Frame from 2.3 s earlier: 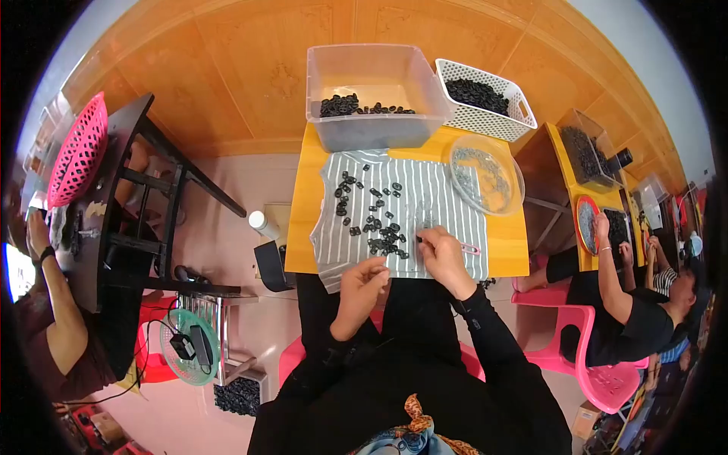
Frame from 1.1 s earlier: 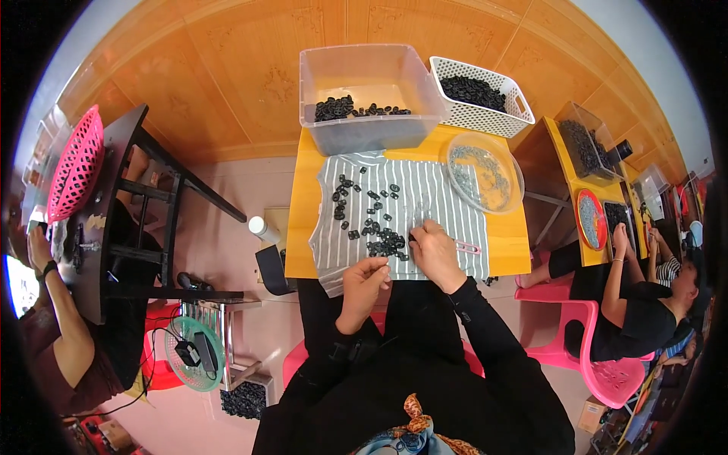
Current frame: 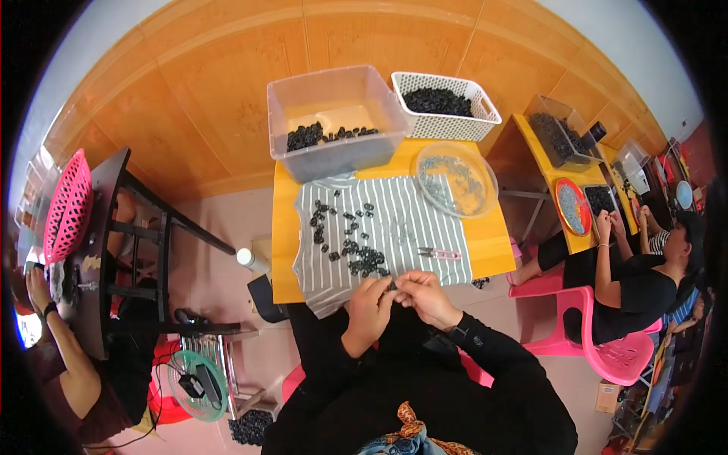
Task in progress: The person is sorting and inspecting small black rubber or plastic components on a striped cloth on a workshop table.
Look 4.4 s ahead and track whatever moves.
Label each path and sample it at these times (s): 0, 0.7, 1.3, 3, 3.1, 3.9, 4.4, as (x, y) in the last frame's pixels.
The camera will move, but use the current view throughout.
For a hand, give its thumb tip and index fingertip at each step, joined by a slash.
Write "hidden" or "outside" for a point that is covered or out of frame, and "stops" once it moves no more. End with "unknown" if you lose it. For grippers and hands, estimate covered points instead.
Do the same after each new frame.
black plastic cap piece: (394, 286) (397, 278) (399, 273) (403, 271) (403, 271) hidden hidden
black plastic base piece: (390, 288) hidden hidden (370, 284) (371, 284) (386, 291) (387, 291)
left hand: (388, 289)/(388, 276) (359, 288)/(357, 280) (370, 289)/(368, 280) (365, 284)/(369, 280) (365, 284)/(370, 279) (379, 287)/(383, 281) (380, 288)/(384, 282)
right hand: (399, 281)/(396, 284) (392, 260)/(390, 255) (405, 269)/(403, 265) (386, 246)/(387, 246) (385, 251)/(386, 251) (387, 280)/(388, 282) (387, 280)/(387, 283)

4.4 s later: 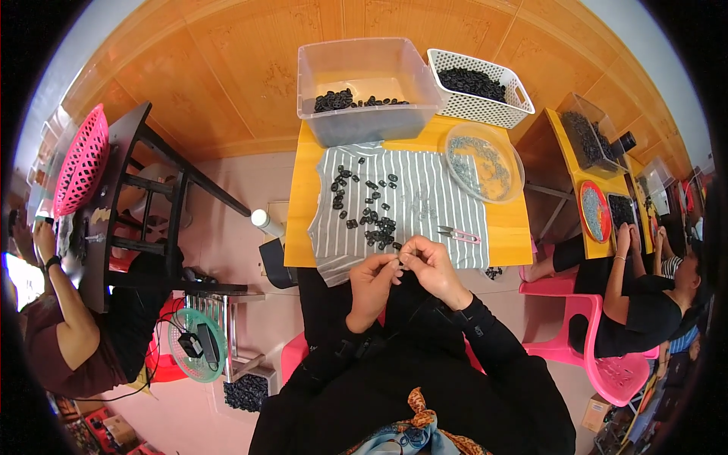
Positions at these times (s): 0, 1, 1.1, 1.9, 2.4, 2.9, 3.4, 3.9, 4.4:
black plastic cap piece: hidden (423, 249) (422, 249) (412, 252) (408, 258) (404, 257) (409, 264) (404, 271) hidden
left hand: (395, 262)/(399, 256) (389, 261)/(392, 257) (389, 261)/(392, 257) (398, 266)/(400, 250) (399, 269)/(403, 252) (399, 263)/(402, 248) (402, 271)/(404, 256) (395, 273)/(398, 264) (356, 270)/(358, 260)
right hand: (403, 254)/(403, 257) (432, 251)/(428, 247) (431, 249)/(426, 245) (418, 251)/(412, 248) (414, 255)/(408, 251) (407, 266)/(404, 252) (414, 271)/(411, 256) (410, 276)/(406, 270) (491, 135)/(489, 128)

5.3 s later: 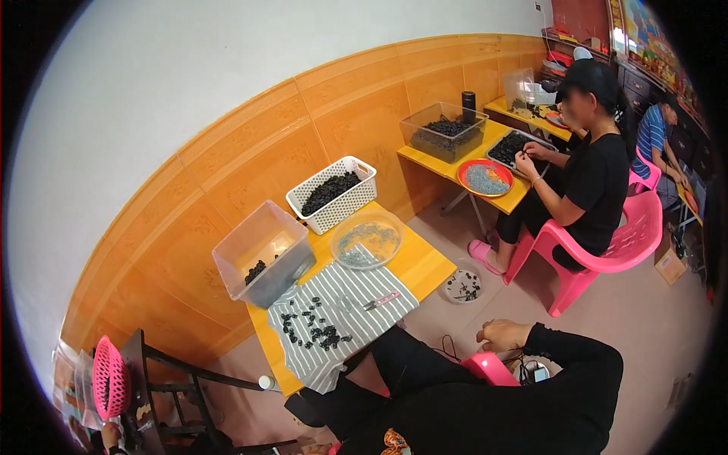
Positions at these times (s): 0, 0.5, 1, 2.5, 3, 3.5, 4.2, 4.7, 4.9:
left hand: (321, 450)/(318, 436) (340, 444)/(332, 431) (349, 444)/(343, 441) (349, 450)/(342, 443) outside/(341, 451) (343, 449)/(338, 443) (359, 438)/(332, 407) (344, 448)/(314, 411) (330, 448)/(289, 417)
right hand: (480, 352)/(479, 342) (473, 351)/(473, 351) (480, 344)/(484, 345) (484, 347)/(486, 348) (486, 356)/(486, 354) (483, 347)/(484, 348) (459, 361)/(447, 349) (466, 369)/(448, 362) (471, 367)/(453, 358)

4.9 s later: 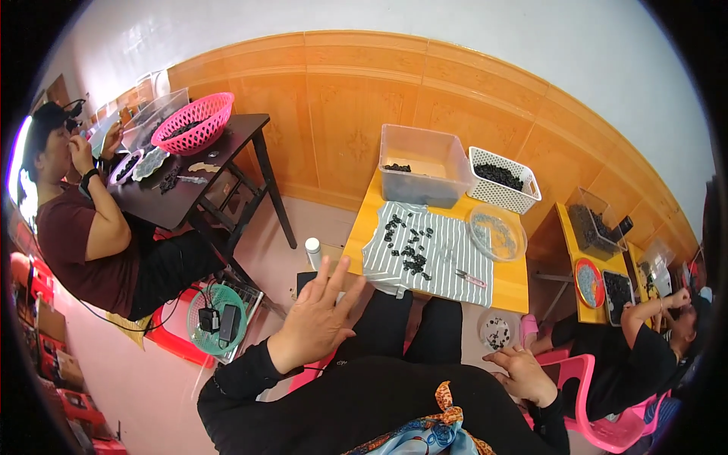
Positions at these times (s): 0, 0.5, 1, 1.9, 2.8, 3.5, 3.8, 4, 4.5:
bunch of small black plastic pieces: (408, 248) (408, 248) (408, 248) (408, 248) (408, 248) (409, 258) (408, 256) (409, 258) (411, 264)
left hand: (351, 337)/(364, 284) (342, 311)/(335, 294) (407, 321)/(400, 320) (389, 339)/(393, 332) (403, 305)/(405, 297) (399, 261)/(405, 238) (398, 233)/(402, 222) (401, 237)/(410, 227) (396, 254)/(410, 241)
right hand: (490, 378)/(487, 361) (479, 355)/(481, 337) (417, 339)/(415, 325) (388, 328)/(393, 324) (432, 288)/(432, 288) (425, 251)/(428, 248) (430, 241)/(433, 238) (425, 249)/(426, 246) (418, 252)/(417, 250)

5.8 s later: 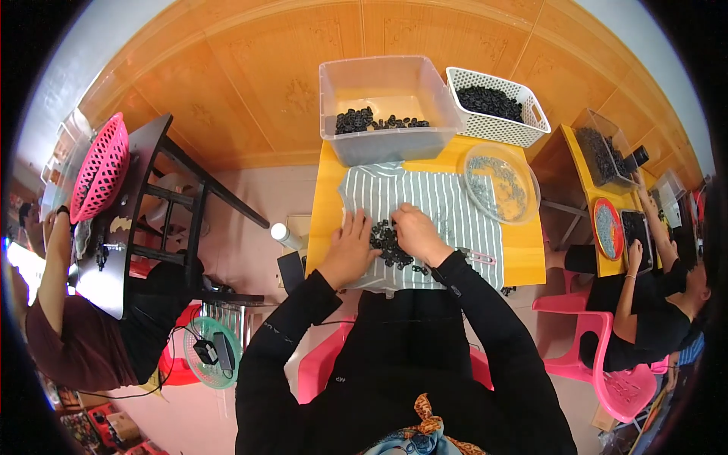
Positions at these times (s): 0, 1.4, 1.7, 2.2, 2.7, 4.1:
black plastic cap piece: hidden hidden hidden (424, 269) (432, 245) (446, 254)
left hand: (376, 252)/(368, 217) (386, 297)/(384, 283) (401, 287)/(403, 274) (411, 287)/(413, 275) (423, 253)/(427, 243) (437, 279)/(439, 284)
right hand: (401, 228)/(398, 226) (401, 245)/(404, 242) (412, 275)/(411, 276) (450, 254)/(450, 252) (453, 238)/(454, 237) (446, 286)/(446, 288)

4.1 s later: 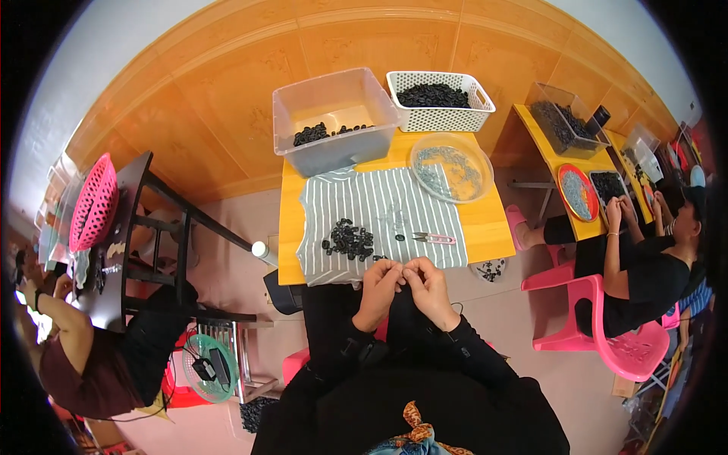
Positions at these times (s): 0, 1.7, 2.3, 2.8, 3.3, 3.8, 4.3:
black plastic base piece: hidden (406, 279) (403, 285) (402, 284) (404, 294) (404, 290) (385, 287)
left hand: (398, 266)/(402, 270) (395, 283)/(399, 278) (395, 286)/(400, 280) (395, 286)/(402, 284) (396, 290)/(404, 290) (397, 291)/(402, 287) (382, 288)/(386, 282)
right hand: (407, 270)/(408, 272) (415, 279)/(414, 280) (412, 283)/(409, 283) (415, 285)/(414, 287) (414, 290)/(414, 292) (408, 293)/(410, 278) (411, 265)/(406, 257)

